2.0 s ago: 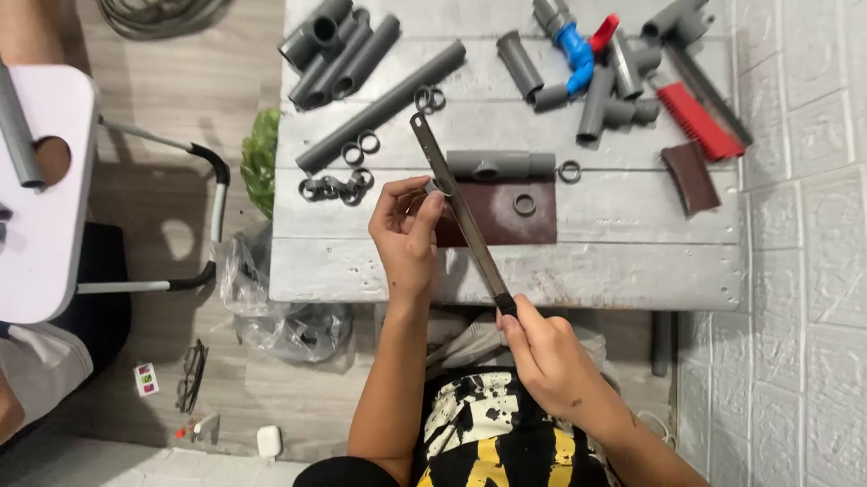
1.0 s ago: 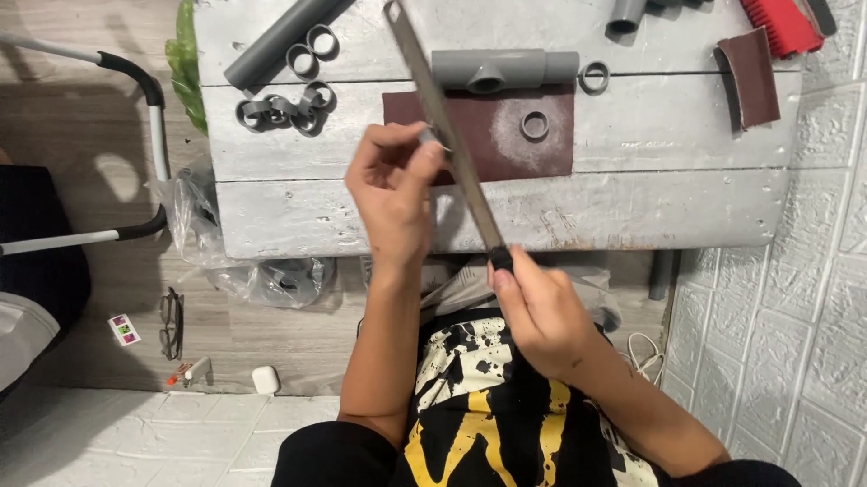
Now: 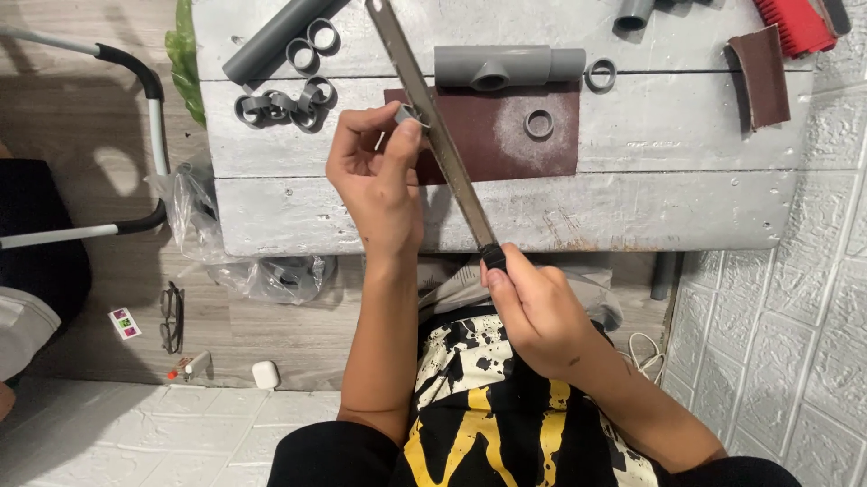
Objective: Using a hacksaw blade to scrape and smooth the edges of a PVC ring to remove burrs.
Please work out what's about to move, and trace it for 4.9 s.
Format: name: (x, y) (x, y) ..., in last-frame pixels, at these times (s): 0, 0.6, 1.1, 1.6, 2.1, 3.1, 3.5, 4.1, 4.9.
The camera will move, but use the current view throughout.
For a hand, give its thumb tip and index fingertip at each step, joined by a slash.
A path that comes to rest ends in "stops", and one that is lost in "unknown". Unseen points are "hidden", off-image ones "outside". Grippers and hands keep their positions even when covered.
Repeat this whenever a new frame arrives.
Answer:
hacksaw blade with black handle: (442, 143) (436, 160) (438, 155) (445, 145) (428, 159) (431, 187) (439, 209) (489, 210) (424, 45)
small gray PVC ring: (409, 116) (389, 108) (399, 111) (414, 120) (397, 127) (370, 112) (361, 106) (362, 110) (436, 117)
left hand: (408, 121)/(395, 109) (387, 114)/(375, 103) (399, 120)/(387, 108) (415, 128)/(401, 118) (388, 142)/(377, 130) (362, 122)/(350, 112) (358, 117)/(341, 107) (354, 116)/(341, 103) (424, 133)/(437, 104)
right hand: (497, 273)/(482, 293) (501, 287)/(490, 308) (493, 284)/(486, 303) (494, 279)/(481, 292) (483, 297)/(484, 282) (482, 314)/(483, 316) (489, 331)/(492, 305) (540, 339)/(523, 353) (479, 203)/(476, 188)

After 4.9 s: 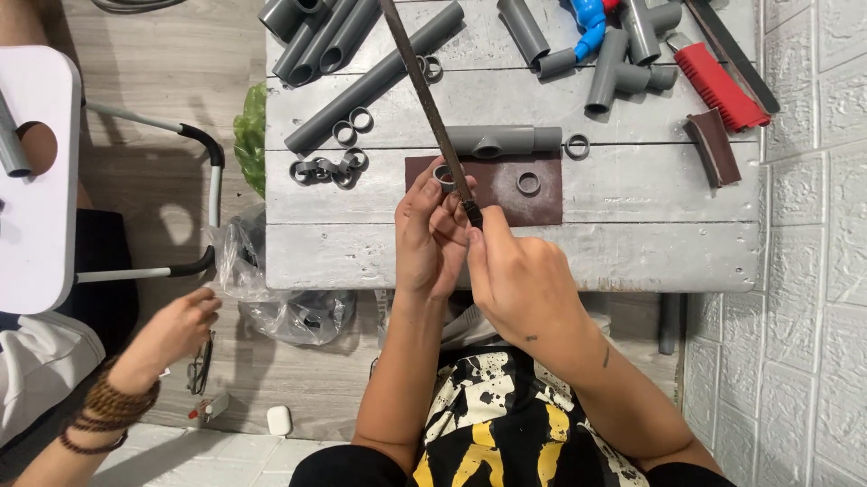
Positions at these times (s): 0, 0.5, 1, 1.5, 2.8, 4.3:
hacksaw blade with black handle: (436, 124) (431, 116) outside (436, 79) (484, 219) (418, 131)
small gray PVC ring: (446, 176) (446, 169) (436, 68) (416, 62) (395, 81) (389, 86)
left hand: (436, 187)/(446, 166) (437, 180)/(441, 155) (426, 81)/(423, 57) (410, 72)/(406, 57) (388, 87)/(387, 74) (378, 96)/(390, 77)
right hand: (478, 238)/(476, 229) (479, 226)/(476, 209) (465, 139)/(462, 140) (479, 200)/(473, 217) (525, 335)/(519, 337) (470, 245)/(474, 220)

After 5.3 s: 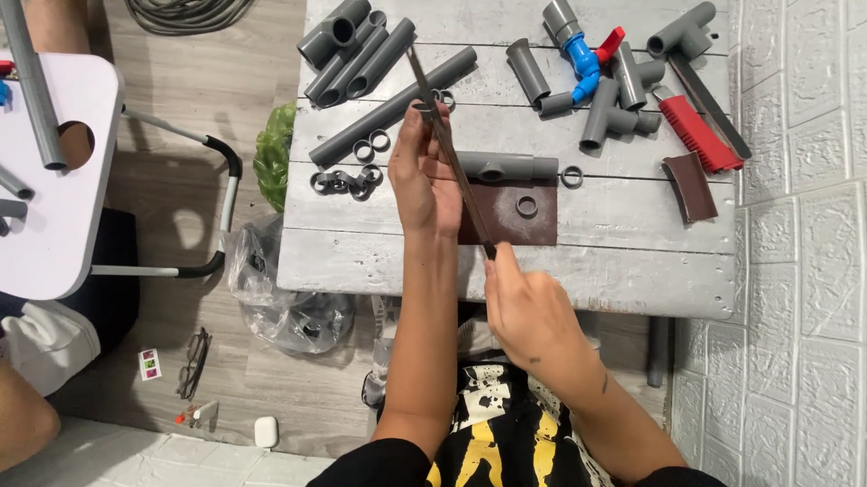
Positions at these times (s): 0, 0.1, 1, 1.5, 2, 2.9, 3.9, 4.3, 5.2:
hacksaw blade with black handle: (455, 164) (457, 167) (459, 143) (464, 131) (477, 115) (497, 96) (499, 113) (491, 122) (499, 151)
small gray PVC ring: (423, 108) (422, 107) (433, 108) (445, 110) (464, 111) (490, 121) (481, 129) (473, 135) (485, 161)
left hand: (414, 116)/(423, 103) (414, 117)/(423, 102) (426, 123)/(430, 109) (436, 119)/(439, 105) (456, 121)/(458, 103) (484, 125)/(488, 110) (486, 131)/(475, 121) (479, 136)/(463, 129) (484, 170)/(476, 149)
right hand: (493, 271)/(491, 257) (492, 274)/(494, 260) (491, 256)/(492, 244) (497, 243)/(493, 233) (504, 230)/(503, 222) (518, 217)/(503, 230) (504, 230)/(489, 250) (511, 239)/(493, 256) (536, 248)/(516, 265)

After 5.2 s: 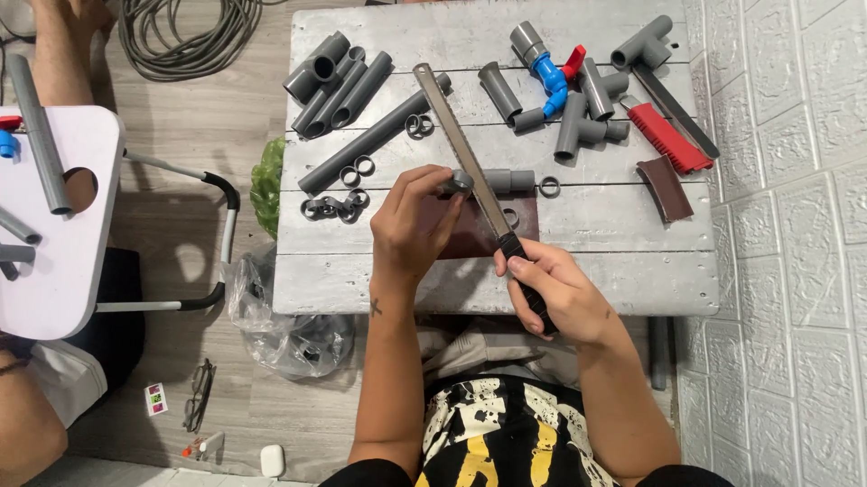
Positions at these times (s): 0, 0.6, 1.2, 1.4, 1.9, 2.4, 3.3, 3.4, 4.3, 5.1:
hacksaw blade with black handle: (473, 170) (452, 159) (460, 139) (458, 135) (456, 137) (442, 155) (434, 165) (437, 164) (431, 168) (424, 162)
small gray PVC ring: (459, 180) (449, 171) (460, 168) (457, 166) (455, 163) (428, 148) (407, 135) (413, 140) (401, 128) (401, 137)
left hand: (460, 189)/(450, 170) (442, 165)/(452, 150) (450, 156)/(463, 145) (447, 157)/(458, 146) (443, 159)/(458, 147) (422, 148)/(431, 137) (405, 137)/(409, 124) (405, 140)/(412, 124) (394, 131)/(397, 113) (398, 143)/(401, 125)
right hand: (515, 259)/(497, 276) (483, 246)/(463, 261) (478, 232)/(460, 243) (477, 227)/(457, 238) (480, 227)/(459, 242) (475, 245)/(455, 257) (475, 256)/(454, 270) (477, 253)/(456, 268) (471, 258)/(451, 275) (459, 249)/(440, 262)

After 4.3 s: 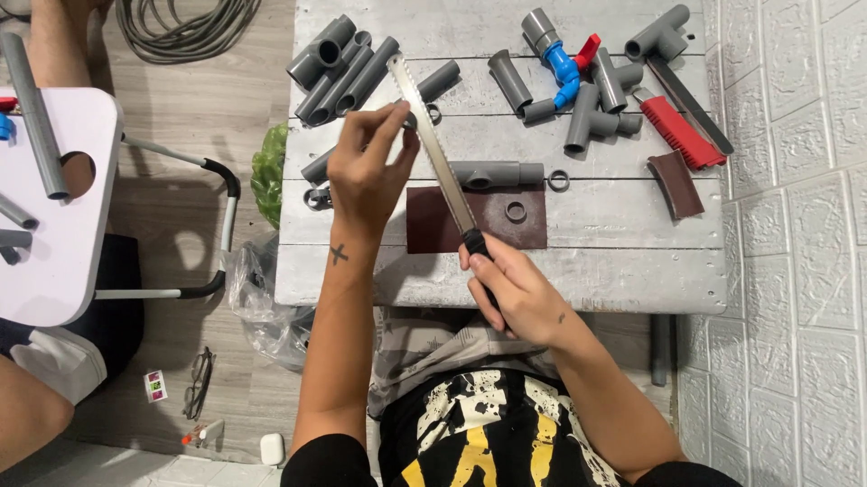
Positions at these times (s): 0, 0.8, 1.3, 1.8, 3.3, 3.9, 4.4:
left hand: (402, 123)/(407, 104) (406, 136)/(410, 117) (399, 133)/(402, 117) (402, 134)/(401, 114) (405, 130)/(406, 137) (413, 139)/(417, 145) (402, 130)/(406, 136)
right hand: (479, 255)/(458, 272) (467, 246)/(447, 259) (458, 244)/(440, 259) (458, 251)/(439, 260) (466, 256)/(449, 266) (462, 250)/(444, 258) (482, 245)/(470, 248)

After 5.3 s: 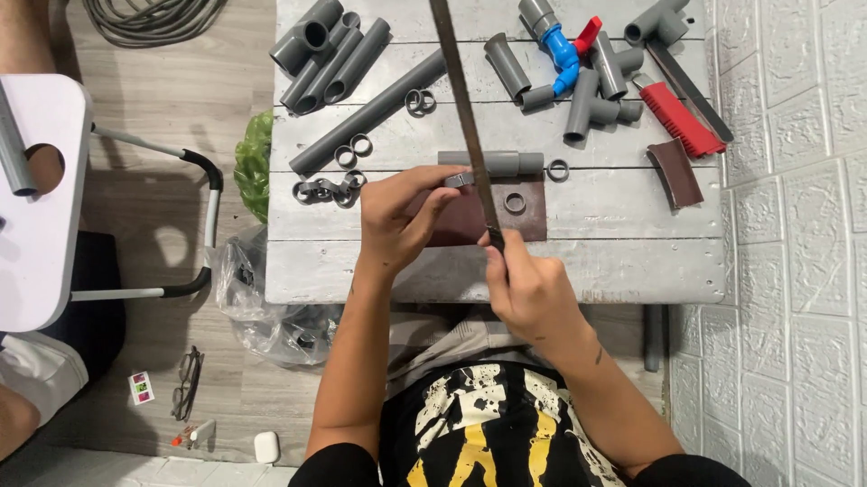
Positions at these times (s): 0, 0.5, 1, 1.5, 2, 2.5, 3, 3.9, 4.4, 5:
hacksaw blade with black handle: (467, 124) (444, 138) (435, 141) (417, 151) (429, 167) (436, 197) (478, 180) (449, 291) (437, 302) (432, 300)
small gray PVC ring: (459, 180) (452, 187) (453, 189) (443, 202) (442, 213) (448, 239) (450, 222) (350, 246) stops
left hand: (459, 186)/(461, 170) (450, 186)/(459, 178) (456, 200)/(460, 169) (434, 207)/(447, 181) (446, 219)/(451, 194) (452, 247)/(449, 215) (452, 232)/(452, 211) (348, 259)/(348, 228) (354, 254)/(340, 217) (357, 258)/(341, 221)
right hand: (492, 250)/(483, 247) (473, 260)/(472, 245) (472, 259)/(476, 250) (469, 269)/(473, 260) (475, 283)/(473, 285) (502, 293)/(489, 319) (509, 287)/(492, 303) (511, 348)/(510, 341) (499, 357)/(502, 352) (499, 351)/(503, 350)

